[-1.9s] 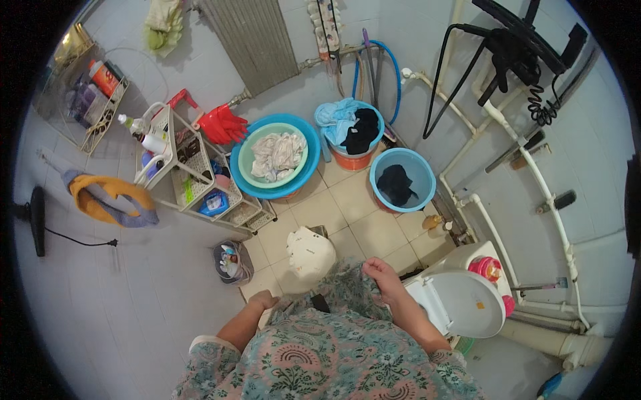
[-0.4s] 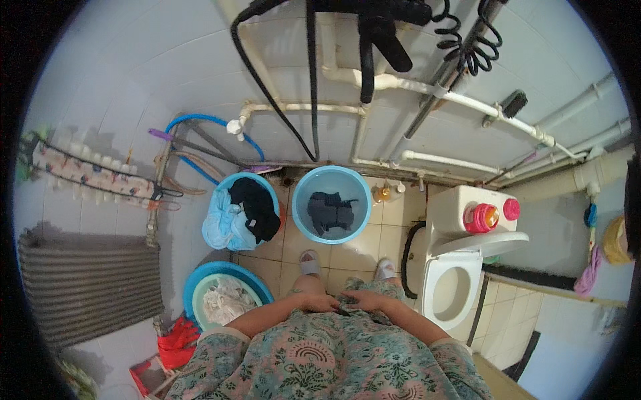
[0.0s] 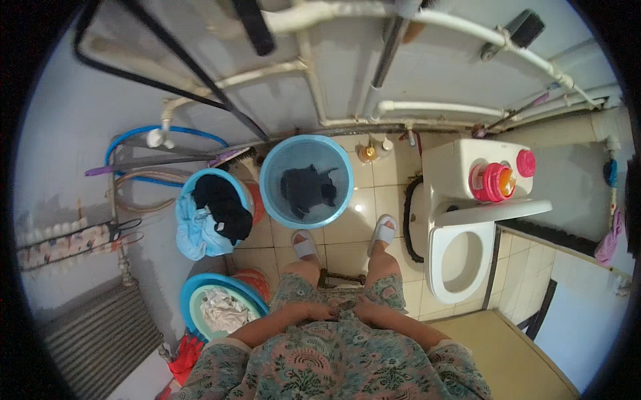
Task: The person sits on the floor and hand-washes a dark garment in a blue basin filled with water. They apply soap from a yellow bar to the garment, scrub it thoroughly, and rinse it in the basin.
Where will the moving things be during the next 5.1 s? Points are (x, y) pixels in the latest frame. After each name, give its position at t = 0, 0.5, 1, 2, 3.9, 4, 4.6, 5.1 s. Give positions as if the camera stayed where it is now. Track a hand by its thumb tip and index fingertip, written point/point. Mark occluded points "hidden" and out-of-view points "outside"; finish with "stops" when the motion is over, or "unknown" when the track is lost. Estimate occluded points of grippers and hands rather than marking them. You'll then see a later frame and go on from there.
light blue wash basin: (306, 181) (306, 181) (306, 181) (306, 181) (312, 195) stops
black lace garment: (307, 190) (307, 190) (307, 190) (307, 190) (307, 190) (307, 190) (317, 196) (318, 198)
left hand: (336, 319)/(337, 316) (339, 309)/(338, 307) (353, 264)/(351, 261) (276, 203)/(277, 203) (351, 269)/(354, 258) (350, 268)/(352, 258) (316, 215)/(315, 198) (316, 203)/(312, 193)
right hand: (362, 319)/(358, 317) (349, 263)/(347, 260) (341, 232)/(341, 227) (346, 191)/(348, 186) (345, 223)/(345, 209) (345, 222)/(344, 209) (336, 208)/(336, 197) (336, 193)/(335, 188)

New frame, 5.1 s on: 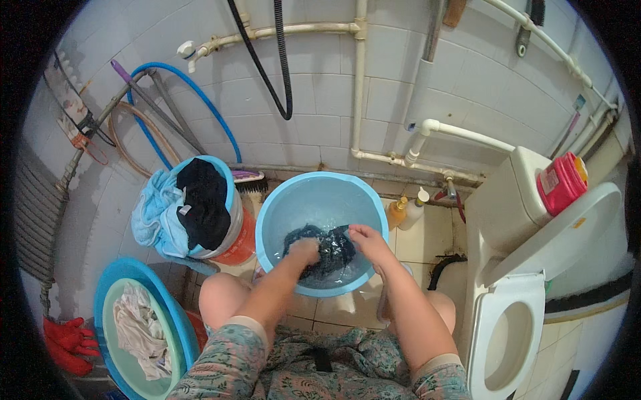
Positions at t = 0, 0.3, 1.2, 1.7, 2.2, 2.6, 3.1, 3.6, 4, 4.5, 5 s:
black lace garment: (322, 250) (316, 245) (305, 214) (320, 223) (318, 223) (312, 242) (313, 211) (325, 216) (316, 205) (303, 211) (322, 209)
left hand: (317, 256)/(316, 243) (309, 218)/(313, 214) (290, 182)/(322, 194) (315, 213)/(328, 217) (325, 238)/(321, 209) (315, 255)/(319, 242) (301, 201)/(309, 181) (309, 206)/(320, 196) (299, 191)/(321, 201) (317, 202)/(327, 198) (311, 206)/(304, 185)
right hand: (351, 231)/(350, 227) (355, 222)/(352, 224) (306, 223)/(314, 206) (333, 201)/(338, 197) (348, 215)/(364, 211) (353, 215)/(365, 213) (352, 206)/(351, 218) (364, 189)/(342, 189) (351, 189)/(335, 187) (319, 217)/(330, 204) (370, 197)/(355, 199)

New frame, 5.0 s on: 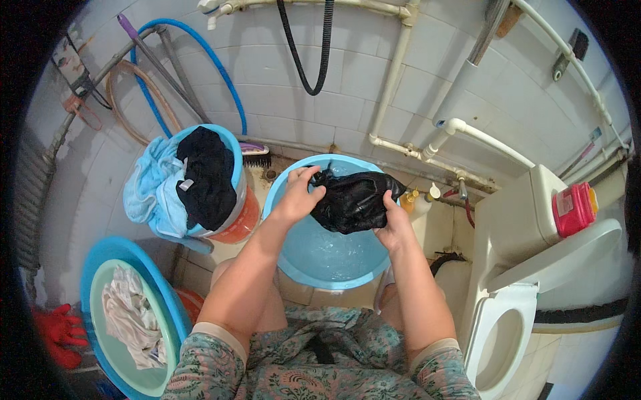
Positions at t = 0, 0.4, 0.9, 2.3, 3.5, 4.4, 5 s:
black lace garment: (355, 201) (349, 207) (355, 212) (339, 210) (330, 200) stops
left hand: (328, 192)/(321, 168) (338, 220)/(332, 181) (332, 203)/(333, 174) (327, 183)/(335, 182) (308, 172)/(324, 170) (300, 167)/(318, 167) (330, 187)/(326, 181)
right hand: (390, 189)/(373, 189) (379, 194)/(366, 197) (383, 191)/(373, 179) (377, 204)/(383, 178) (347, 214)/(348, 201) (369, 194)/(375, 186) (356, 212)/(355, 195)

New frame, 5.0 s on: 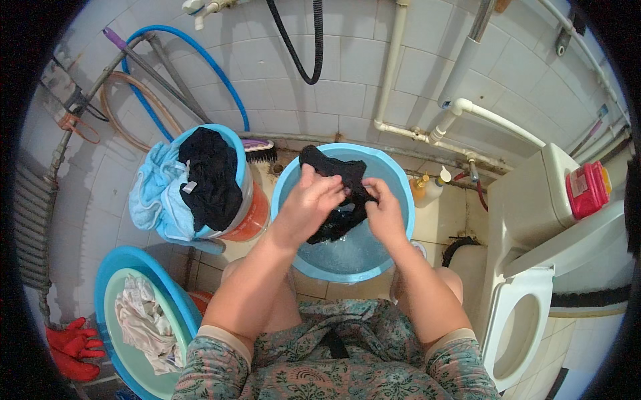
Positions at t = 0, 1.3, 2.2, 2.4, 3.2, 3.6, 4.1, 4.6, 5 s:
black lace garment: (338, 192) (353, 211) (341, 192) (333, 190) (340, 211) (345, 237) (335, 199) (344, 186) (368, 188)
left hand: (336, 178)/(331, 172) (335, 209)/(339, 177) (308, 157)/(335, 154) (309, 159)/(330, 151) (335, 214)/(340, 196) (343, 229)/(339, 225) (313, 160)/(332, 153) (298, 152)/(317, 142) (338, 171)/(360, 183)
right hand: (365, 202)/(363, 184) (384, 186)/(376, 181) (387, 181)/(377, 183) (378, 183)/(368, 181) (372, 205)/(378, 195) (370, 202)/(375, 190) (350, 237)/(361, 183) (368, 188)/(369, 172) (396, 186)/(382, 170)

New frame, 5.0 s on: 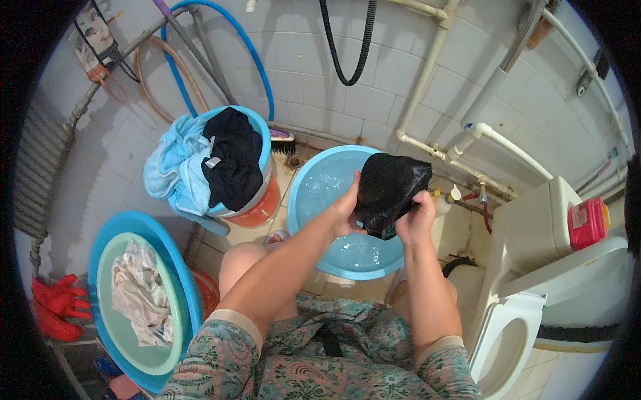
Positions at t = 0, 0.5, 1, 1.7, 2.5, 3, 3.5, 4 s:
black lace garment: (389, 192) (366, 171) (392, 202) (382, 205) (365, 205) (135, 253) (117, 258) (117, 258)
black underwear with white label: (232, 163) (232, 163) (232, 163) (232, 163) (232, 163) (232, 163) (233, 159) (234, 129)
left hand: (362, 171)/(380, 187) (343, 144)/(353, 144) (374, 172)/(390, 179) (373, 180)/(377, 172) (355, 193)/(341, 175) (112, 286)/(116, 272) (254, 209)/(229, 169) (217, 110)/(208, 98)
right hand: (416, 194)/(405, 177) (419, 185)/(408, 169) (421, 181)/(399, 175) (408, 186)/(386, 184) (396, 184)/(366, 182) (356, 198)/(333, 199) (372, 197)/(356, 196) (380, 196)/(370, 194)

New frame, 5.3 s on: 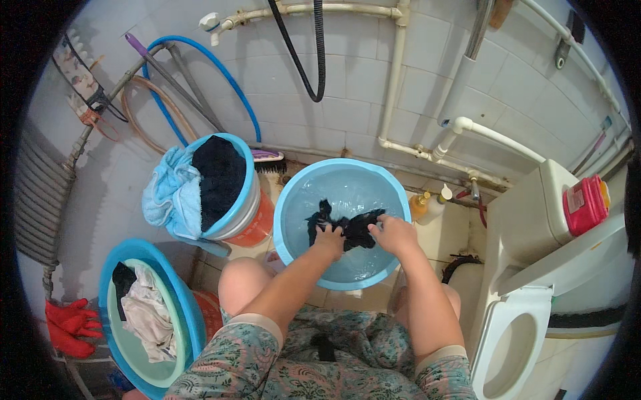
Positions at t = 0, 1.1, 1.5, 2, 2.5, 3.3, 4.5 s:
black underwear with white label: (348, 228) (344, 204) (342, 216) (346, 218) (339, 189) (350, 214) (341, 218)
left hand: (336, 254)/(343, 238) (318, 188)/(320, 182) (333, 193)/(349, 198) (339, 192)/(344, 202) (287, 170)/(294, 167) (344, 193)/(345, 189) (323, 182)/(323, 164)
right hand: (371, 226)/(382, 221) (372, 191)/(354, 191) (351, 200)/(342, 201) (356, 201)/(340, 201) (395, 185)/(395, 174) (369, 193)/(367, 179) (379, 196)/(371, 184)

